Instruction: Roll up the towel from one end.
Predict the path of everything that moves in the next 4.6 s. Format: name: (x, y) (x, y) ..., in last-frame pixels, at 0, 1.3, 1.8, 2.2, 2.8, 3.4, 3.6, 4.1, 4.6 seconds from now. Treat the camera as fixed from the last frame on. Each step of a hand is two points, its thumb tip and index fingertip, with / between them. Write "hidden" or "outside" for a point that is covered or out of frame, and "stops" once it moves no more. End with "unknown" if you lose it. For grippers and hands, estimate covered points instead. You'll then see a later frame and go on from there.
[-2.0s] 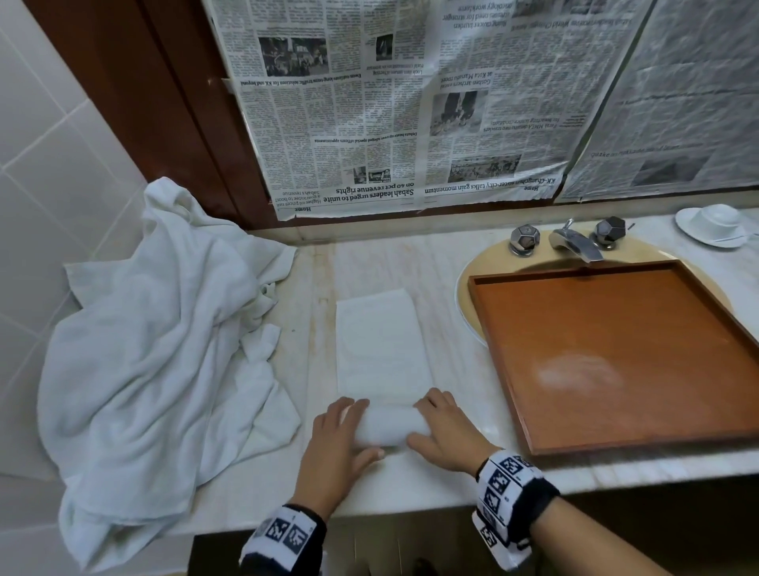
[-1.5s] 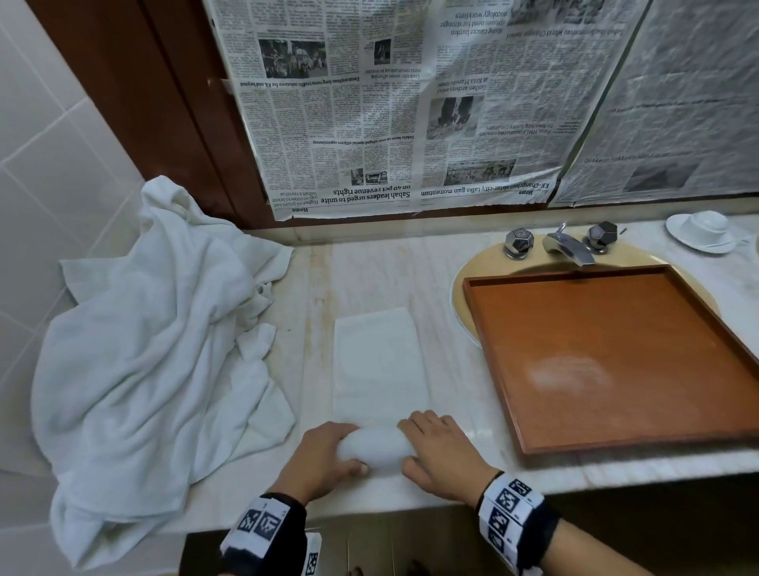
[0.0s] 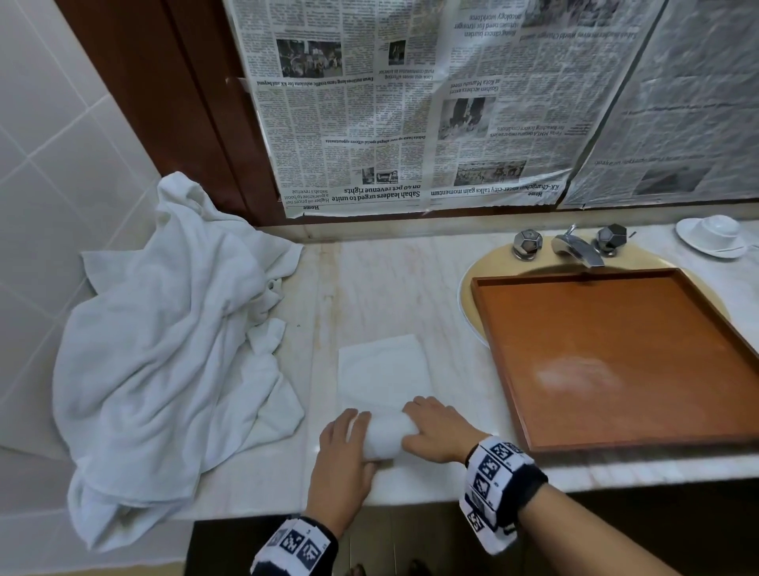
white hand towel: (384, 413) (385, 404) (385, 397) (387, 412) (387, 407) (404, 441) (408, 429) (435, 409) (500, 387)
left hand: (375, 466)/(369, 416) (382, 450)/(370, 396) (383, 426)/(372, 374) (385, 427)/(377, 385) (389, 421)/(374, 392) (398, 462)/(378, 441) (390, 442)/(378, 399) (424, 387)/(416, 349) (535, 341)/(534, 322)
right hand: (405, 437)/(405, 413) (402, 411)/(400, 399) (399, 403)/(397, 379) (410, 449)/(408, 405) (403, 414)/(406, 383) (416, 461)/(426, 439) (413, 455)/(428, 436) (444, 440)/(452, 410) (550, 400)/(553, 366)

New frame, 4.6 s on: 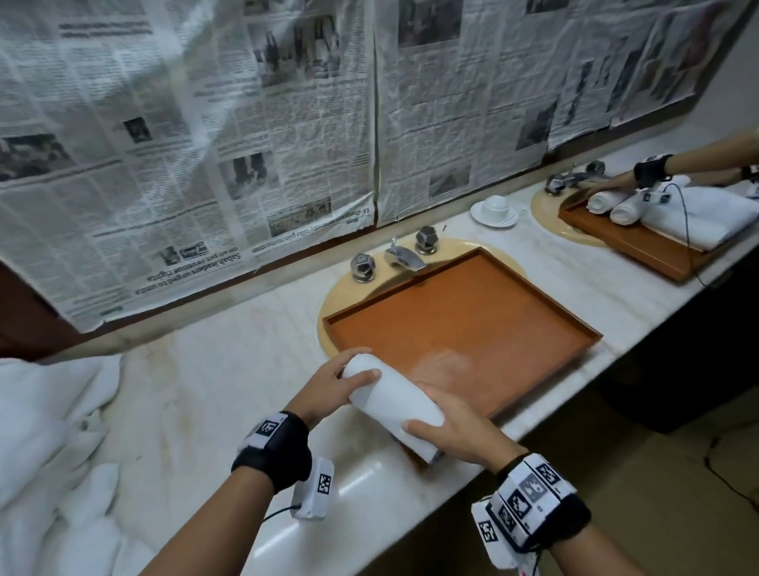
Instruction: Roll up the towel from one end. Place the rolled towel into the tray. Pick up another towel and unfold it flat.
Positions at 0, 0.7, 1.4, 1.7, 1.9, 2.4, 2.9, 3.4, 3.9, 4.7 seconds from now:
white hand towel: (394, 404) (399, 415) (403, 412) (398, 404) (398, 401) (410, 375) (422, 368) stops
left hand: (378, 370)/(375, 350) (400, 359)/(403, 349) (399, 367)/(403, 347) (393, 364)/(393, 339) (381, 367)/(376, 340) (288, 449)/(282, 418) outside outside outside outside
right hand: (406, 422)/(402, 385) (406, 409)/(415, 386) (404, 412)/(424, 379) (406, 406)/(426, 374) (408, 403)/(423, 372) (351, 441)/(368, 395) outside/(190, 500) outside/(89, 511) outside outside

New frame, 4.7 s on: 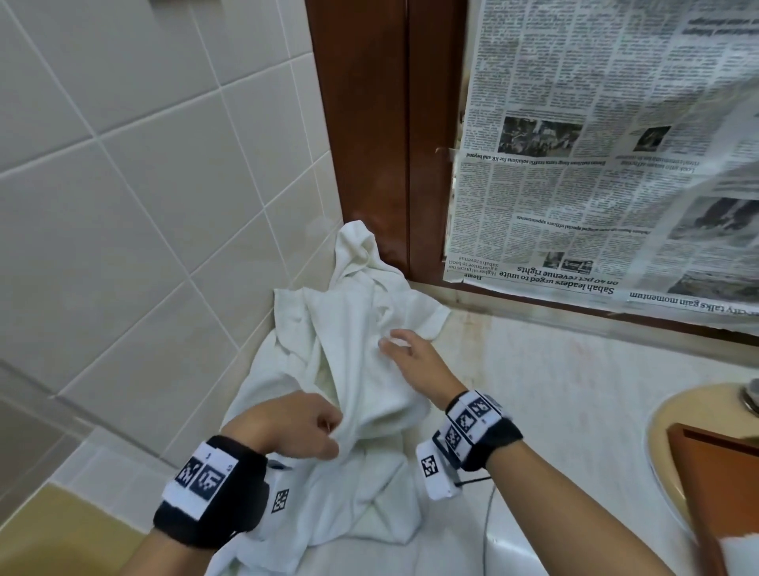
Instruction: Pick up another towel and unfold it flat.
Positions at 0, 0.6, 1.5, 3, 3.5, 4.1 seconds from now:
white hand towel with label: (350, 374) (381, 427) (319, 544) hidden hidden outside
left hand: (330, 448)/(317, 438) (378, 376)/(380, 385) (315, 525)/(339, 510) outside outside (396, 507)/(397, 517)
right hand: (380, 341)/(382, 340) (407, 471)/(432, 472) (357, 488)/(358, 468) unknown

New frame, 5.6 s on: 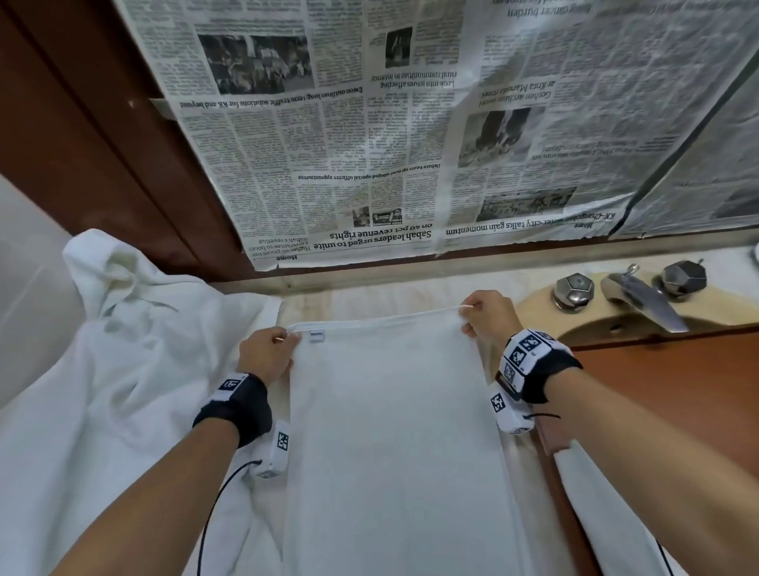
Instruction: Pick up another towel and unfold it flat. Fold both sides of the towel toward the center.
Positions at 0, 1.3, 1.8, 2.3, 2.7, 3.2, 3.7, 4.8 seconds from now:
white hand towel with label: (397, 445) (389, 446) (402, 475) (399, 489) stops
left hand: (297, 334)/(292, 354) (338, 401)/(325, 368) (347, 471)/(328, 424) (342, 501)/(324, 442) (346, 549)/(334, 475) (343, 558)/(330, 483) (344, 548)/(328, 485) (344, 534)/(327, 486)
right hand: (468, 310)/(462, 314) (430, 392)/(446, 357) (462, 419)/(470, 385) (542, 395)/(533, 374) (555, 523)/(556, 515) (598, 571)/(585, 552) (582, 543)/(581, 522) (594, 544)/(638, 500)

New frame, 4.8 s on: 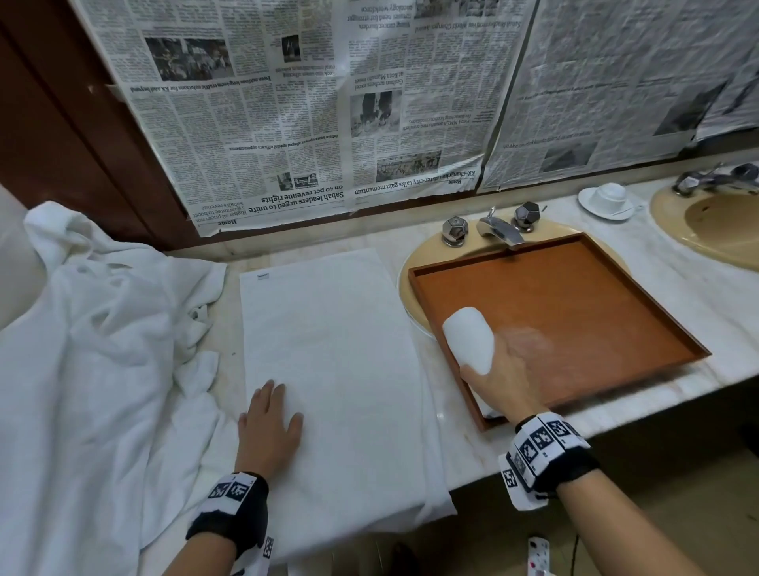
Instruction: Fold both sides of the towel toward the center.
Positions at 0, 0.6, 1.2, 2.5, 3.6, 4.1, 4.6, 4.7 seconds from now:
left hand: (296, 415)/(280, 387) (298, 416)/(281, 389) (294, 423)/(276, 396) (309, 501)/(292, 462) (328, 411)/(318, 383) (325, 362)/(321, 340) (311, 327)/(308, 309) (324, 321)/(324, 303)
right hand: (463, 368)/(491, 341) (465, 366)/(496, 340) (477, 356)/(490, 357) (466, 470)/(456, 434) (352, 406)/(356, 397) (338, 364)/(340, 346) (343, 326)/(348, 307) (339, 321)/(345, 302)

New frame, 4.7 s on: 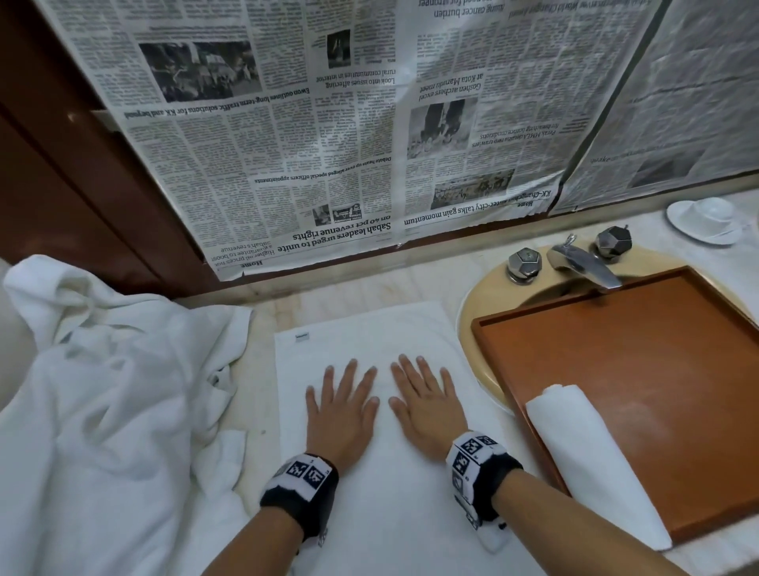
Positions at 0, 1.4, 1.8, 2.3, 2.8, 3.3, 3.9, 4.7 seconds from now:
white hand towel with label: (385, 442) (375, 441) (379, 447) (403, 441) (367, 412) (367, 419) (370, 445) (381, 435)
left hand: (376, 400)/(371, 366) (433, 326)/(439, 325) (419, 328)/(430, 325) (422, 308)/(432, 303) (287, 362)/(297, 352) (288, 360)/(286, 353) (309, 373)/(307, 351) (340, 350)/(331, 323)
right hand: (393, 397)/(395, 362) (472, 459)/(473, 433) (474, 412)/(479, 417) (465, 400)/(469, 407) (318, 497)/(323, 469) (315, 517)/(312, 484) (378, 432)/(374, 419) (389, 391)/(397, 359)

